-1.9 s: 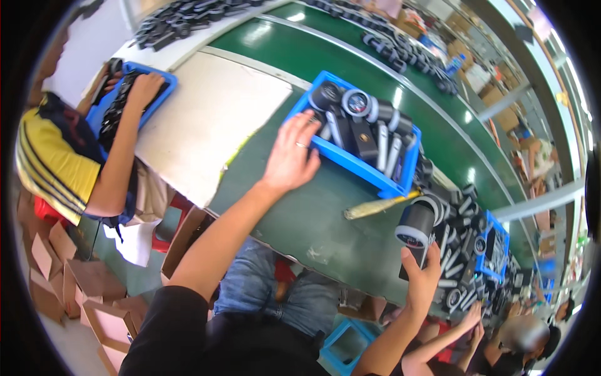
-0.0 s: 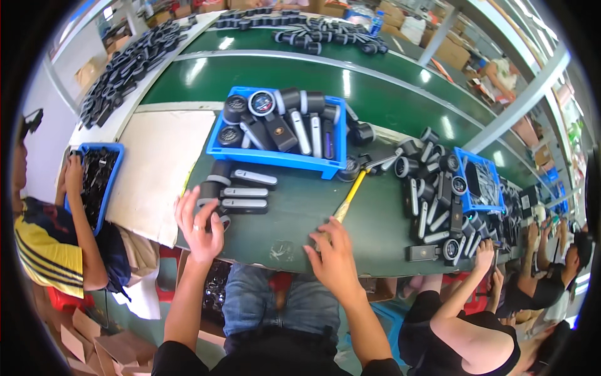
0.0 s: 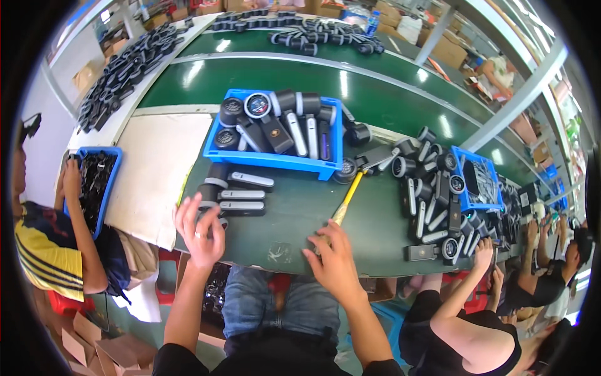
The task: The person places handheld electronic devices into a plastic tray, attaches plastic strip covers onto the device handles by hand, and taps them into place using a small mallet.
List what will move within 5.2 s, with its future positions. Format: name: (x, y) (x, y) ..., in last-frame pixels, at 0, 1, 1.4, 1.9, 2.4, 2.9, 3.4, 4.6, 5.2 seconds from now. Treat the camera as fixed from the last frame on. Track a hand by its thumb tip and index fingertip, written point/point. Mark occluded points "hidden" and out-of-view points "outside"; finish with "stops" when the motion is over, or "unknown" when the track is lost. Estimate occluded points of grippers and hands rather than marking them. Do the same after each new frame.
blue plastic tray of handheld fans: (275, 133) (275, 133) (275, 133) (275, 133) (275, 133) (275, 133) (275, 133) (338, 83) (269, 133)
small yellow mallet: (344, 207) (344, 207) (344, 207) (344, 207) (344, 207) (344, 207) (358, 208) (349, 229) (349, 229)
gray plastic strip cover: hidden hidden hidden hidden (371, 167) (311, 222) (322, 215) (316, 226) (316, 226)
left hand: (212, 220)/(213, 207) (286, 234)/(287, 206) (285, 234)/(285, 206) (279, 234)/(280, 208) (321, 195)/(318, 173) (308, 218)/(313, 216) (318, 222)/(313, 216) (216, 41)/(221, 47) (211, 119)/(219, 127)
right hand: (309, 251)/(313, 238) (377, 128)/(367, 117) (362, 141)/(353, 140) (344, 136)/(338, 133) (371, 175)/(366, 165) (307, 248)/(328, 221) (349, 244)/(353, 228) (372, 59)/(381, 72) (328, 135)/(336, 145)

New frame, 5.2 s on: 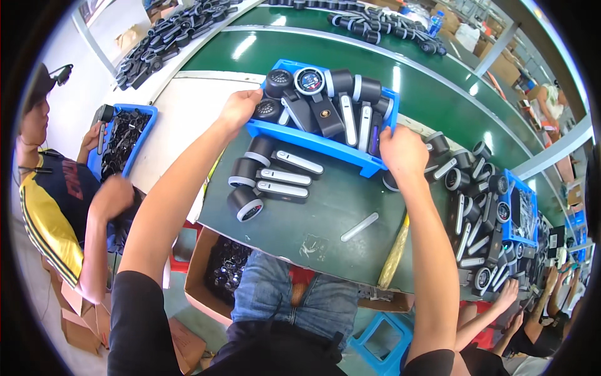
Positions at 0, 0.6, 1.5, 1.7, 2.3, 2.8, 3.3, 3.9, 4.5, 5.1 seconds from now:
small yellow mallet: (398, 243) (408, 211) (404, 218) stops
gray plastic strip cover: (360, 227) (360, 227) (374, 247) (403, 247) (360, 238) (333, 219) (331, 230) (310, 236) (315, 234) (314, 233)
black handheld fan: (263, 197) (263, 197) (263, 197) (263, 197) (276, 243) (292, 230) (299, 235) (292, 232) (291, 230) (295, 225)
left hand: (261, 90)/(269, 100) (344, 230)/(346, 208) (361, 258)/(361, 251) (311, 239)/(315, 225) (261, 214)/(254, 211) (298, 231)/(295, 200) (300, 246)/(304, 221) (303, 245)/(303, 216) (300, 241)/(301, 218) (305, 240)/(306, 227)
right hand: (387, 129)/(394, 142) (387, 239)/(409, 233) (370, 256)/(368, 243) (398, 258)/(388, 252) (359, 257)/(361, 238) (342, 229)/(339, 226) (342, 242)/(341, 232) (334, 242)/(330, 231) (337, 243)/(332, 229) (330, 238)/(329, 225)

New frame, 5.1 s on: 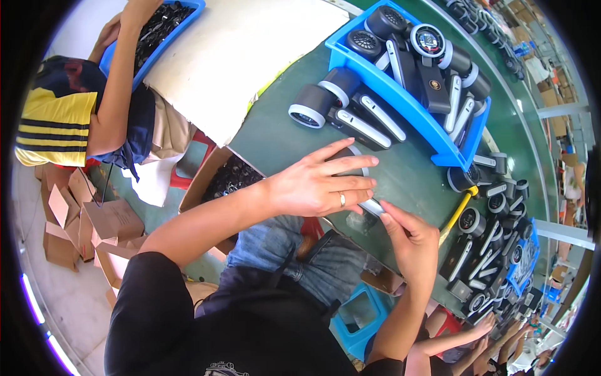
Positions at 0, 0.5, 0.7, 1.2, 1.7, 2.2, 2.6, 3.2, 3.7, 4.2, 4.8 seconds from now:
gray plastic strip cover: (372, 207) (375, 211) (362, 218) (358, 221) (365, 221) (365, 225) (368, 223) (373, 220) (378, 218) (366, 271) (358, 268)
black handheld fan: (357, 191) (361, 192) (348, 200) (342, 201) (344, 201) (342, 197) (346, 200) (353, 196) (355, 193) (356, 234) (357, 227)
left hand: (354, 208)/(363, 195) (353, 210)/(364, 195) (344, 217)/(354, 200) (340, 218)/(347, 203) (349, 226)/(368, 212) (353, 220)/(368, 220) (353, 230)/(372, 224) (356, 220)/(369, 216) (359, 217)/(374, 213) (347, 263)/(368, 268) (338, 263)/(363, 269)
right hand: (384, 216)/(387, 202) (392, 212)/(384, 209) (383, 221)/(372, 216) (380, 226)/(366, 218) (379, 225)/(368, 217) (378, 230)/(366, 216) (380, 231)/(368, 222) (403, 230)/(383, 217) (415, 234)/(428, 229) (369, 277)/(347, 254) (361, 281)/(347, 254)

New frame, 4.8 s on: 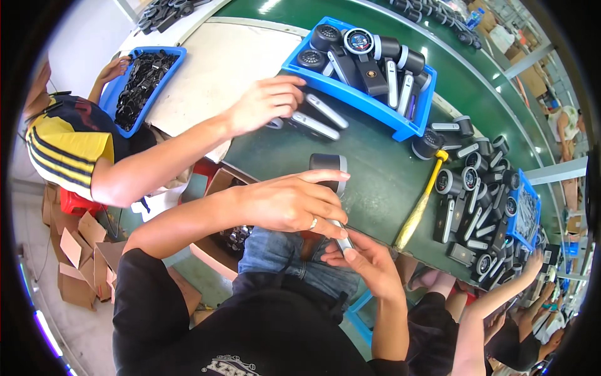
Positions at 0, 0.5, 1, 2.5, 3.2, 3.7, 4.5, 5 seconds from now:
gray plastic strip cover: (342, 238) (343, 242) (357, 231) hidden hidden hidden (314, 210) (305, 199)
black handheld fan: (332, 202) (331, 204) (358, 187) (326, 191) (334, 199) (320, 207) (311, 184) (314, 188)
left hand: (321, 233)/(343, 234) (321, 238)/(345, 239) (336, 229)/(354, 204) (315, 197)/(342, 182) (320, 204)/(345, 189) (319, 219)/(345, 203) (285, 167)/(322, 174) (308, 180)/(327, 188)
right hand: (348, 250)/(334, 232) (346, 252)/(333, 232) (355, 248)/(359, 217) (322, 232)/(345, 203) (325, 229)/(350, 204) (321, 239)/(347, 207) (320, 236)/(324, 207) (351, 220)/(315, 222)

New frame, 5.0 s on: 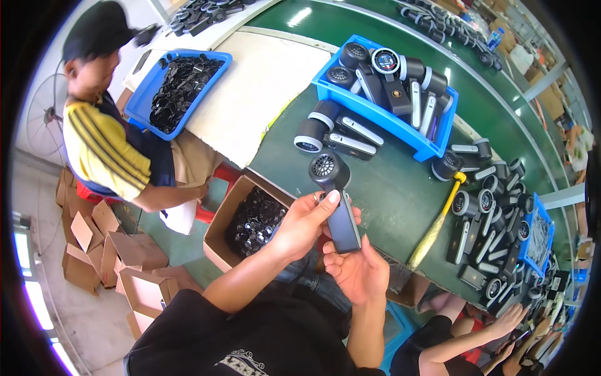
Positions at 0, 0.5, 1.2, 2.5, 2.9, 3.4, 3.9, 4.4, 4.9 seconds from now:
gray plastic strip cover: (326, 210) (318, 199) hidden hidden hidden hidden hidden hidden hidden
black handheld fan: (335, 200) (322, 176) (246, 70) hidden hidden hidden hidden hidden hidden
left hand: (331, 192)/(347, 202) (326, 192)/(326, 173) (242, 74)/(231, 68) (317, 140)/(319, 118) (322, 138)/(322, 118) (324, 137)/(325, 116) (319, 142)/(319, 122) (322, 144)/(322, 124) (315, 133)/(314, 113)
right hand: (368, 235)/(334, 233) (330, 230)/(341, 202) (368, 206)/(367, 194) (372, 198)/(371, 185) (374, 188)/(373, 179) (375, 182)/(373, 175) (364, 194)/(364, 183) (366, 196)/(368, 184) (361, 194)/(363, 182)

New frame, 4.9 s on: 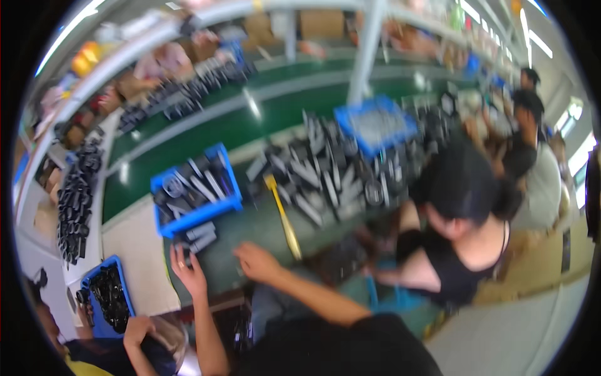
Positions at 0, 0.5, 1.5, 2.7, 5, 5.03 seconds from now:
small yellow mallet: (283, 216) (283, 216) (283, 216) (280, 211) (387, 330) (391, 332)
left hand: (191, 256)/(180, 247) (187, 261)/(177, 252) (186, 259)/(176, 250) (265, 247)/(256, 231) (378, 255)/(391, 248) (377, 258)/(390, 251)
right hand: (242, 259)/(236, 253) (240, 272)/(234, 263) (240, 267)/(234, 261) (287, 230)/(295, 220) (382, 334)/(380, 334) (385, 338)/(383, 339)

